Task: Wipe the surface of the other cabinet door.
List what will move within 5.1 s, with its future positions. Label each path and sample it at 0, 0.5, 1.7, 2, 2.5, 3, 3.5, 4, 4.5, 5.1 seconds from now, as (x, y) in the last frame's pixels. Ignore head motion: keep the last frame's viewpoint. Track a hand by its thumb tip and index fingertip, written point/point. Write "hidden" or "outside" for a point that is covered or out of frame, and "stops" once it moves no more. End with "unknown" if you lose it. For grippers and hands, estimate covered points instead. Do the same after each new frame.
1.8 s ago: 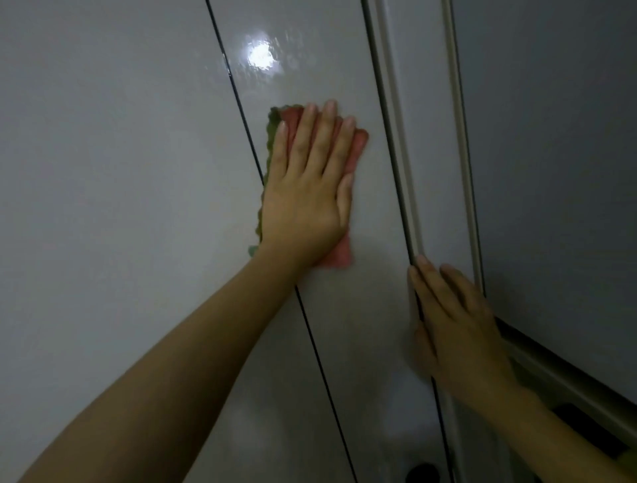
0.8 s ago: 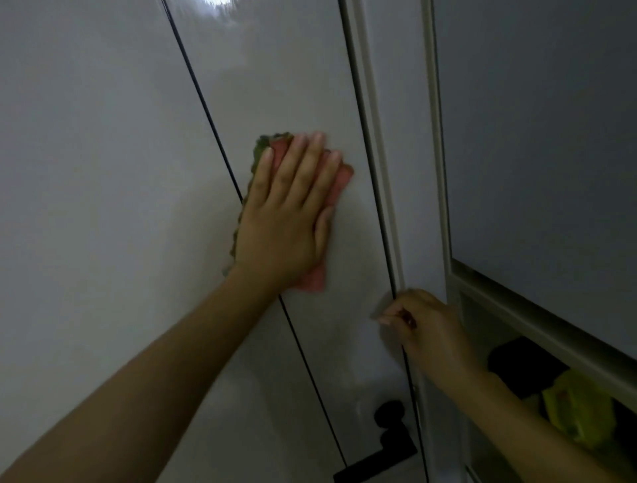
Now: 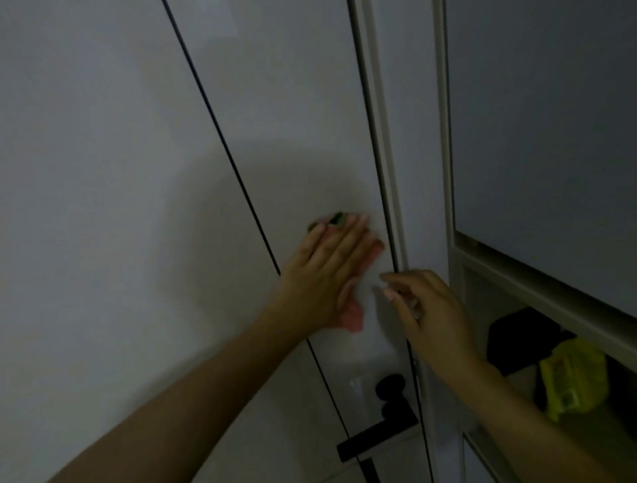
pink and green cleaning cloth: (335, 269) (356, 273) (343, 280) (294, 301) (198, 315) (108, 325) (29, 345) outside outside outside
left hand: (356, 273)/(363, 228) (377, 275)/(386, 231) (196, 229)/(153, 181) (110, 296)/(16, 275) (23, 350)/outside outside outside outside outside outside
right hand: (388, 290)/(381, 275) (411, 292)/(402, 271) (308, 253)/(329, 213) (255, 293)/(243, 251) (156, 302)/(151, 254) (62, 304)/(78, 250) (12, 343)/(19, 292) outside outside outside

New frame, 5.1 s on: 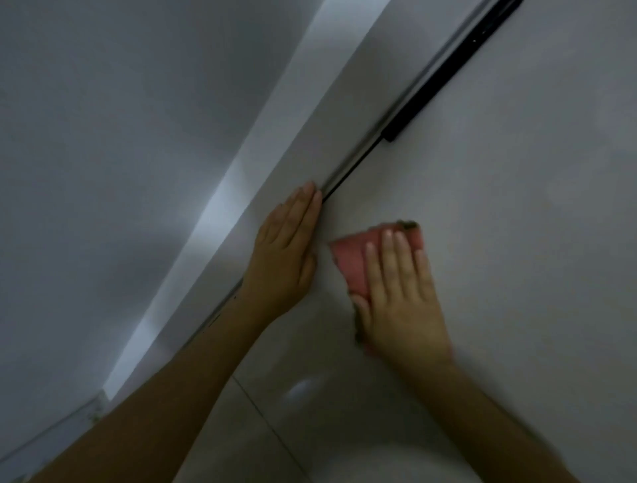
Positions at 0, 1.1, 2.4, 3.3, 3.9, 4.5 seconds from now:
pink and green cleaning cloth: (381, 279) (386, 334) (456, 374) (520, 420) (445, 449) outside
left hand: (310, 241)/(311, 193) (300, 250)/(304, 196) (319, 287)/(339, 235) (350, 296)/(339, 228) (392, 373)/(400, 313) (386, 461)/(412, 423)
right hand: (358, 283)/(381, 235) (367, 330)/(396, 298) (427, 351)/(481, 322) (504, 398)/(585, 395) (430, 426)/(477, 411) (417, 458)/(448, 447)

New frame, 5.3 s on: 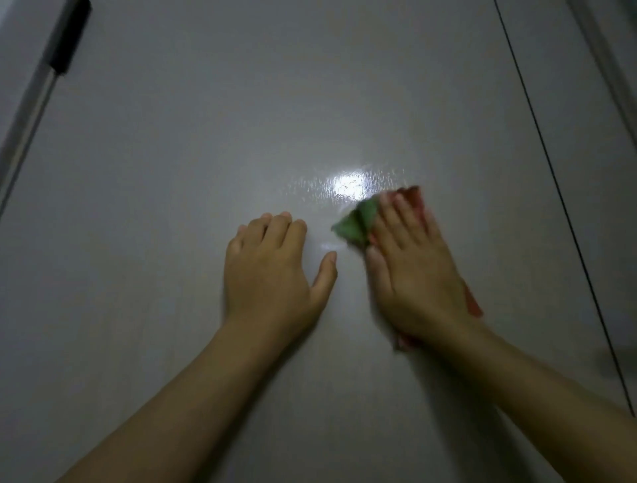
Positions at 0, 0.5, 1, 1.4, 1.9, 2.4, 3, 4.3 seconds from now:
pink and green cleaning cloth: (408, 261) (424, 306) (519, 317) (563, 305) (608, 286) (576, 226) (619, 268) outside
left hand: (325, 254)/(296, 236) (328, 254)/(296, 235) (451, 275)/(418, 228) (472, 271)/(415, 239) (475, 274)/(417, 245) (463, 274)/(412, 248) (471, 273)/(415, 246) (507, 338)/(458, 277)
right hand: (374, 240)/(380, 198) (379, 294)/(371, 248) (480, 299)/(478, 251) (535, 280)/(552, 235) (585, 257)/(613, 228) (566, 196)/(606, 186) (611, 227)/outside (616, 387)/(622, 340)

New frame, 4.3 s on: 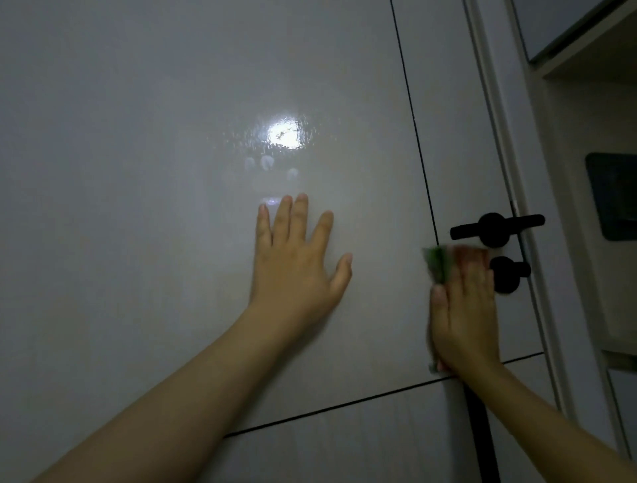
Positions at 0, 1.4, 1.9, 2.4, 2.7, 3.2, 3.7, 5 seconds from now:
pink and green cleaning cloth: (460, 304) (431, 307) (346, 329) (294, 292) (276, 206) (192, 316) (144, 320) outside
left hand: (347, 252)/(324, 208) (351, 264)/(323, 225) (216, 265)/(203, 224) (195, 273)/(190, 232) (187, 274)/(184, 236) (102, 298)/(96, 254) outside outside
right hand: (439, 282)/(450, 248) (419, 288)/(441, 261) (320, 314)/(332, 269) (262, 286)/(256, 241) (243, 189)/(246, 146) (156, 310)/(155, 259) (100, 321)/(90, 269) outside

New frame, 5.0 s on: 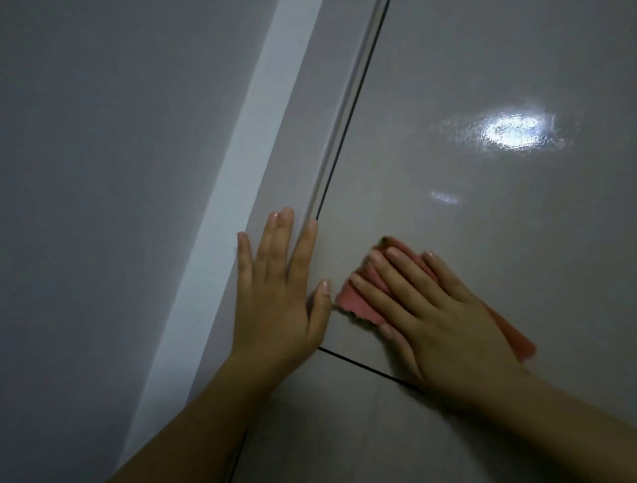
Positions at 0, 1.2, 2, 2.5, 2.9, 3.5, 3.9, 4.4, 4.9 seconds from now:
pink and green cleaning cloth: (423, 311) (375, 339) (367, 349) (335, 397) (377, 417) (396, 453) (487, 394) (511, 386) outside
left hand: (326, 275)/(306, 215) (287, 335)/(265, 279) (281, 355)/(261, 301) (262, 362)/(243, 310) (269, 375)/(248, 321) (276, 381)/(255, 325) (393, 439)/(381, 370) (449, 466)/(436, 392) outside/(475, 423)
right hand: (377, 313)/(361, 264) (328, 348)/(322, 295) (321, 350)/(314, 295) (290, 406)/(276, 352) (333, 421)/(318, 363) (353, 452)/(338, 393) (438, 376)/(442, 317) (464, 380)/(449, 321) (608, 481)/(593, 409)

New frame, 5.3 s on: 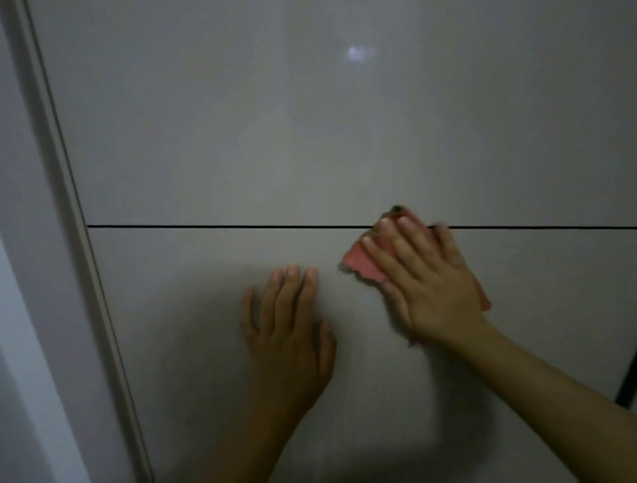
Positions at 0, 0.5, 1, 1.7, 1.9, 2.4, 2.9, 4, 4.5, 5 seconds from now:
pink and green cleaning cloth: (413, 271) (454, 285) (470, 291) (531, 267) (613, 257) outside outside (586, 375) (551, 375) (557, 360)
left hand: (321, 317)/(305, 269) (322, 319)/(304, 268) (377, 316)/(351, 258) (428, 297)/(406, 244) (496, 309)/(495, 253) (532, 300)/(523, 251) (541, 302)/(525, 249) (529, 322)/(517, 266) (503, 423)/(503, 367) (592, 371)/(556, 325)
right hand: (382, 272)/(372, 229) (425, 278)/(423, 237) (442, 281)/(467, 233) (510, 245)/(540, 202) (586, 236)/(608, 193) outside outside (548, 356)/(571, 319) (574, 379)/(540, 324) (616, 371)/(631, 347)

